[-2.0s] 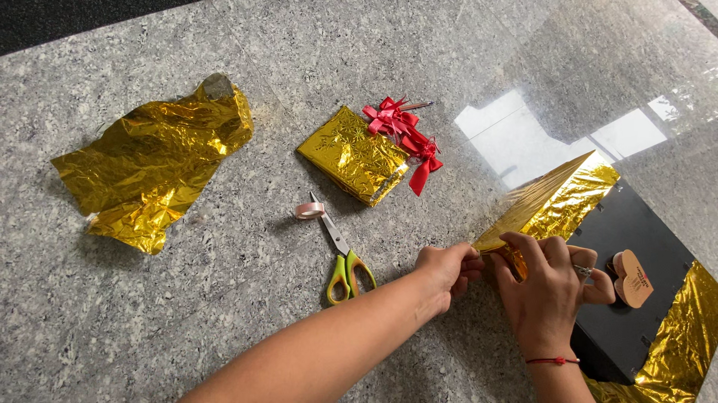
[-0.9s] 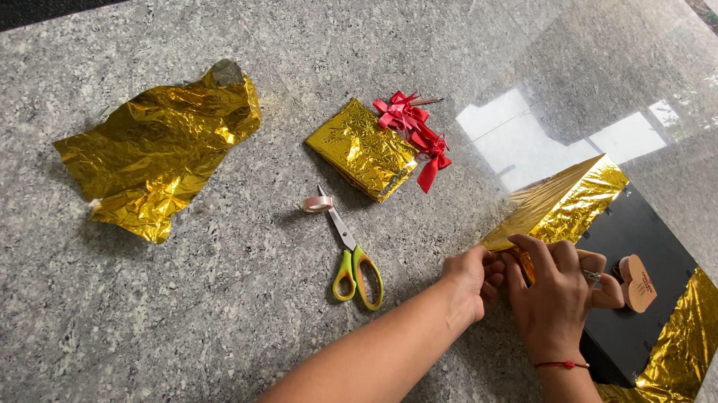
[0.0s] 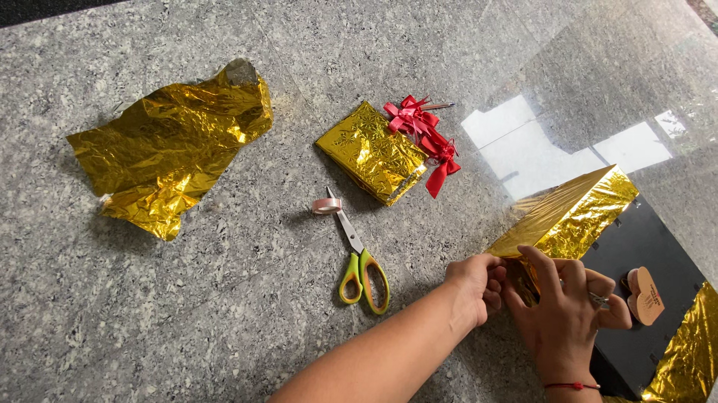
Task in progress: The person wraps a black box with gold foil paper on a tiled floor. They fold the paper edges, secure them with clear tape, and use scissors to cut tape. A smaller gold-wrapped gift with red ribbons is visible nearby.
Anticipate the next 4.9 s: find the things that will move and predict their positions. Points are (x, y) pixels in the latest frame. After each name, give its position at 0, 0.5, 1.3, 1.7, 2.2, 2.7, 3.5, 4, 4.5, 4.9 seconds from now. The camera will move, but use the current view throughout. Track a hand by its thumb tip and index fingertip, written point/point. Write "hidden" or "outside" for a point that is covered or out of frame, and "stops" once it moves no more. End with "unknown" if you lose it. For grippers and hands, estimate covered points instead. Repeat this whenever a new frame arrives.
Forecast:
left hand: (496, 259)/(497, 265) (498, 257)/(496, 264) (499, 257)/(501, 264) (499, 252)/(502, 260) (481, 251)/(489, 259) (501, 284)/(506, 258) (489, 263)/(492, 244) (485, 254)/(498, 245) (466, 257)/(474, 246) (451, 258)/(464, 252)
right hand: (508, 291)/(525, 250) (513, 274)/(529, 250) (513, 274)/(530, 251) (513, 276)/(530, 252) (514, 274)/(534, 253) (513, 270)/(532, 250) (511, 276)/(542, 246) (515, 284)/(541, 253) (519, 296)/(559, 259) (503, 285)/(543, 257)

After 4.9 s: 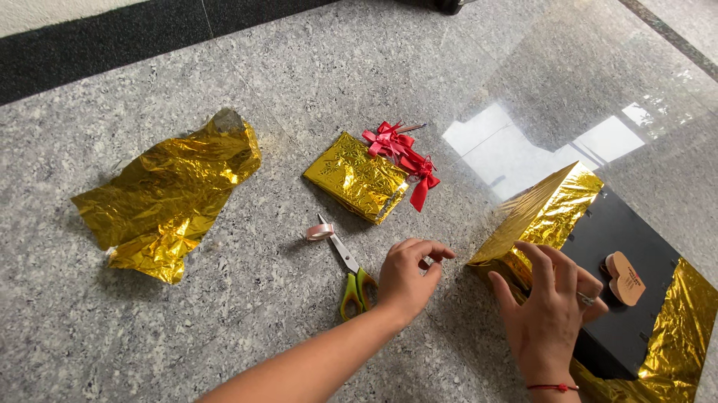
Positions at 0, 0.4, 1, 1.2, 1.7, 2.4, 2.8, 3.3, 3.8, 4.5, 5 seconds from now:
small roll of clear tape: (320, 232) (320, 232) (320, 232) (320, 232) (320, 232) (320, 232) (316, 227) (331, 243) (351, 259) (371, 271) (378, 284)
left hand: (439, 263)/(449, 255) (419, 249)/(430, 241) (358, 247)/(364, 226) (329, 245)/(334, 224) (302, 254)/(297, 220) (308, 244)/(302, 220) (313, 236)/(308, 224) (319, 243)/(321, 233) (338, 259)/(344, 251) (351, 270)/(357, 260) (363, 278)/(362, 270)
right hand: (490, 282)/(521, 251) (464, 266)/(485, 238) (404, 273)/(413, 247) (384, 271)/(391, 243) (351, 265)/(360, 237) (351, 271)/(354, 240) (353, 274)/(355, 246) (354, 271)/(363, 241) (361, 278)/(366, 256) (376, 285)/(383, 268) (367, 293)/(376, 276)

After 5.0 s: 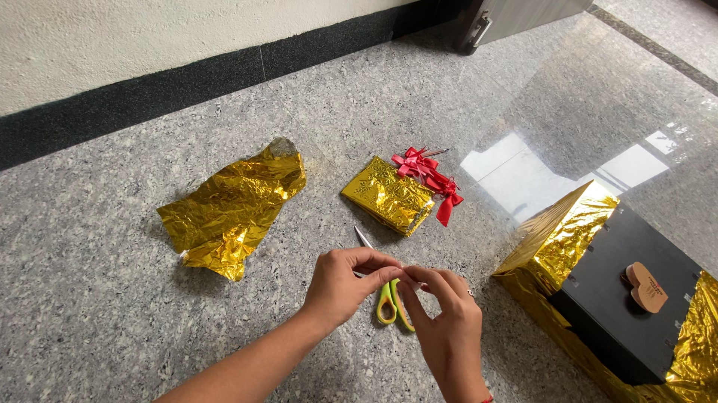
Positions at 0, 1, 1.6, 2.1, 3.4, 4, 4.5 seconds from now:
small roll of clear tape: (411, 280) (402, 278) (401, 280) (402, 281) (372, 271) (358, 258) (352, 254)
green-handled scissors: (388, 281) (388, 281) (388, 281) (388, 281) (386, 280) (394, 294) (372, 318)
left hand: (398, 273)/(396, 268) (389, 268)/(386, 266) (375, 265)/(379, 270) (373, 264)/(378, 274) (341, 260)/(344, 266) (329, 253)/(333, 257) (328, 252)/(330, 253)
right hand: (402, 286)/(409, 271) (407, 289)/(409, 272) (413, 290)/(412, 276) (415, 292)/(412, 278) (385, 308)/(401, 296) (407, 306)/(391, 316) (373, 336)/(367, 348)

